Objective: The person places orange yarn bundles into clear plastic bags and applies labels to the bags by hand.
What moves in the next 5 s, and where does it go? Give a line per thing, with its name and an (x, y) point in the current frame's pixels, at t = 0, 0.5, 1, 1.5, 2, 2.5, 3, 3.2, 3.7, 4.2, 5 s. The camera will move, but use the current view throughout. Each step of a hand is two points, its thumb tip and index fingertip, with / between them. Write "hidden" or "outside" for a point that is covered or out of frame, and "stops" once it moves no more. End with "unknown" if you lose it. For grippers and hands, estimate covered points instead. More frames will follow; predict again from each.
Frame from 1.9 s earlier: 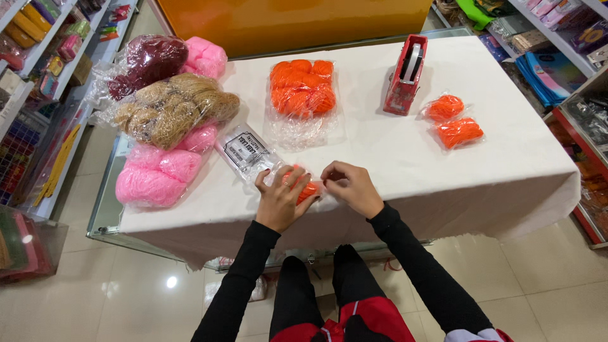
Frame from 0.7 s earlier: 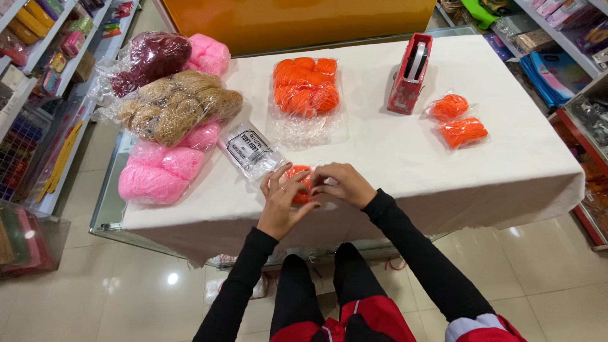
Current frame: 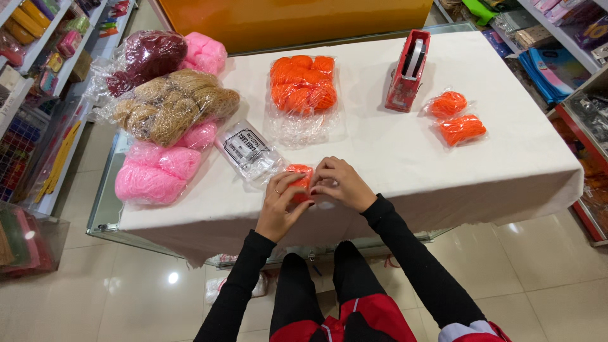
bagged orange yarn bundle: (299, 183) (294, 179) (292, 176) (293, 174) (293, 177) (290, 178) (286, 178) (286, 175) (290, 176) stops
left hand: (313, 201)/(308, 194) (305, 199)/(306, 197) (299, 193)/(295, 193) (304, 193)/(293, 181) (302, 206)/(302, 174) (303, 201)/(305, 181) (303, 199)/(294, 186) (299, 199)/(300, 190) (298, 197)/(306, 186) (302, 191)/(300, 185) (304, 199)/(300, 182)
right hand: (309, 189)/(313, 187) (313, 199)/(308, 192) (307, 196)/(310, 185) (304, 195)/(303, 187) (307, 201)/(305, 194) (302, 194)/(305, 194) (298, 181)/(294, 178) (293, 181)/(298, 158) (303, 179)/(303, 154) (311, 162)/(307, 149) (308, 176)/(303, 159)

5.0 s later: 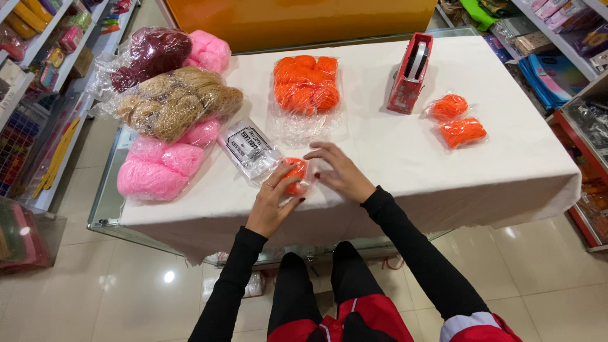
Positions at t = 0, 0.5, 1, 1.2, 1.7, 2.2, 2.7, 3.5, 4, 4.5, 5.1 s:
bagged orange yarn bundle: (295, 176) (295, 177) (300, 185) (301, 181) (334, 164) (464, 157) (456, 150) (461, 145) stops
left hand: (306, 197)/(302, 180) (288, 199)/(294, 197) (294, 179)/(270, 149) (300, 178)/(279, 152) (290, 168)/(276, 156) (295, 171)/(295, 165) (267, 175)/(271, 170) outside/(371, 331) (266, 157)/(265, 149) (244, 163)/(244, 167) (275, 174)/(267, 158)
right hand: (311, 174)/(306, 157) (318, 182)/(320, 181) (305, 170)/(301, 152) (307, 173)/(303, 160) (344, 154)/(340, 138) (472, 141)/(495, 125) (451, 148)/(459, 145) (325, 134)/(326, 133) (326, 111)/(324, 106) (256, 183)/(256, 166) (274, 166)/(269, 166)

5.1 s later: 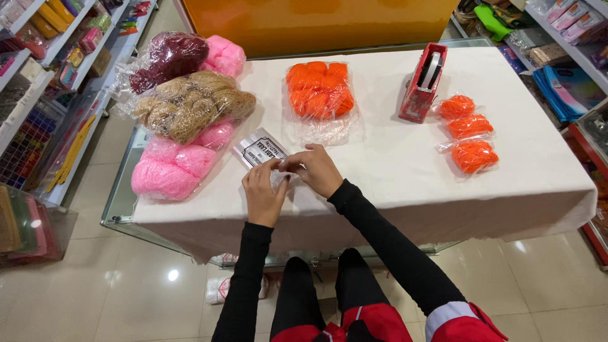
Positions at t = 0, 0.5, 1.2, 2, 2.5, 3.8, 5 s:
clear plastic bag: hidden (292, 181) (338, 166) (324, 167) (337, 175) (312, 167) (312, 163)
left hand: (287, 178)/(280, 162) (270, 173)/(268, 161) (329, 184)/(329, 161) (302, 158)/(307, 147) (304, 164)/(307, 147) (343, 189)/(332, 174) (330, 182)/(318, 169)
right hand: (286, 170)/(281, 171) (313, 187)/(305, 198) (342, 159)/(344, 137) (337, 151)/(333, 147) (322, 145)/(317, 140) (323, 168)/(335, 160) (311, 167)/(327, 143)

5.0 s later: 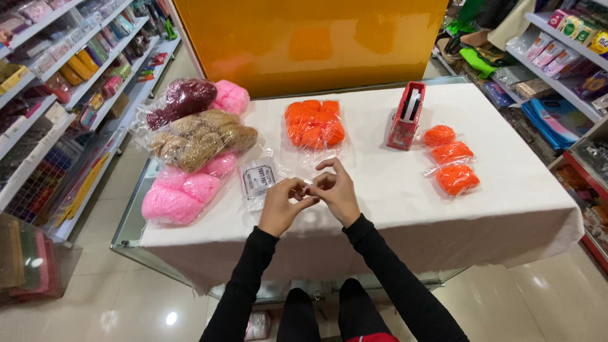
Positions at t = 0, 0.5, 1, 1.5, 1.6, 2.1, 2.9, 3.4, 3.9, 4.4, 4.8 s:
orange yarn bundle: hidden hidden hidden (332, 132) (330, 129) (351, 127) (337, 156) (388, 126) (333, 207) (328, 230) (325, 229)
clear plastic bag: (304, 185) (300, 191) (300, 174) (302, 191) (301, 196) (301, 211) (334, 215) (331, 198) (317, 191) (310, 199) (305, 203)
left hand: (321, 203)/(309, 191) (297, 191)/(297, 190) (302, 174)/(300, 172) (301, 184)/(293, 184) (300, 188)/(295, 188) (306, 189)/(294, 198) (338, 186)/(340, 184) (321, 185)/(315, 182) (310, 181)/(322, 184) (302, 176)/(306, 170) (292, 180)/(301, 190)
right hand: (302, 189)/(317, 168) (307, 196)/(314, 172) (316, 191)/(309, 177) (338, 136)/(333, 137) (333, 135)/(329, 131) (351, 128)/(357, 119) (352, 157)/(342, 143) (390, 139)/(375, 122) (334, 220)/(322, 197) (347, 234)/(328, 221) (344, 227)/(324, 216)

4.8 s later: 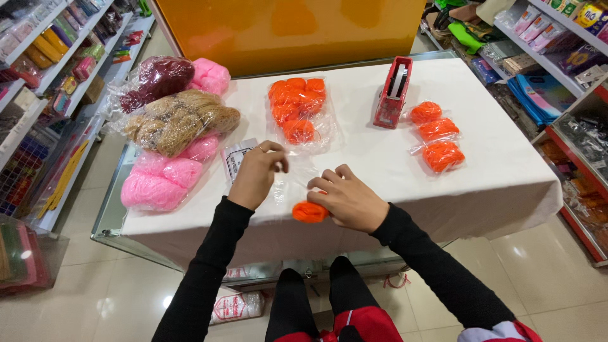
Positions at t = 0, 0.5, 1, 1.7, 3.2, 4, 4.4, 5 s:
orange yarn bundle: (311, 210) (340, 125) (297, 199) (291, 204) (308, 166) (287, 161) (294, 166) (300, 159)
clear plastic bag: (290, 185) (303, 176) (284, 215) (286, 210) (306, 169) (288, 156) (292, 151) (298, 141)
left hand: (276, 162)/(285, 172) (289, 159)/(287, 157) (268, 157)/(277, 166) (273, 157)/(285, 150) (295, 172)/(314, 140) (297, 158)/(292, 145) (291, 142)/(291, 135) (295, 147)/(276, 119)
right hand: (330, 208)/(310, 198) (339, 148)/(338, 119) (313, 189)/(294, 184) (306, 200)/(292, 191) (313, 170)/(316, 158) (296, 177)/(295, 153) (293, 177)/(290, 156) (306, 146)/(294, 145)

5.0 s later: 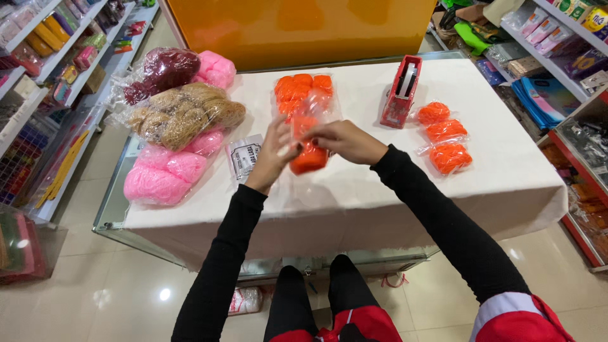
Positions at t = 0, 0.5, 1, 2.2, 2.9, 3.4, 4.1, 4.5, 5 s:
orange yarn bundle: (308, 157) (307, 160) (311, 168) (306, 160) (314, 181) (305, 180) (295, 163) (299, 157) (300, 160)
clear plastic bag: (307, 138) (306, 144) (314, 181) (320, 177) (326, 192) (322, 187) (315, 180) (321, 180) (316, 192)
left hand: (304, 144)/(284, 114) (315, 166)/(310, 137) (321, 158)/(322, 148) (313, 165)/(317, 166) (325, 213)/(327, 217) (345, 215)/(351, 204) (356, 209)/(360, 205) (320, 201)/(307, 164) (308, 187)/(312, 162)
right hand: (314, 144)/(302, 142) (315, 146)/(314, 142) (305, 134)/(315, 132) (327, 200)/(315, 189) (322, 199)/(334, 199) (325, 190)/(303, 189) (300, 178)/(277, 171) (296, 182)/(290, 174) (364, 145)/(351, 140)

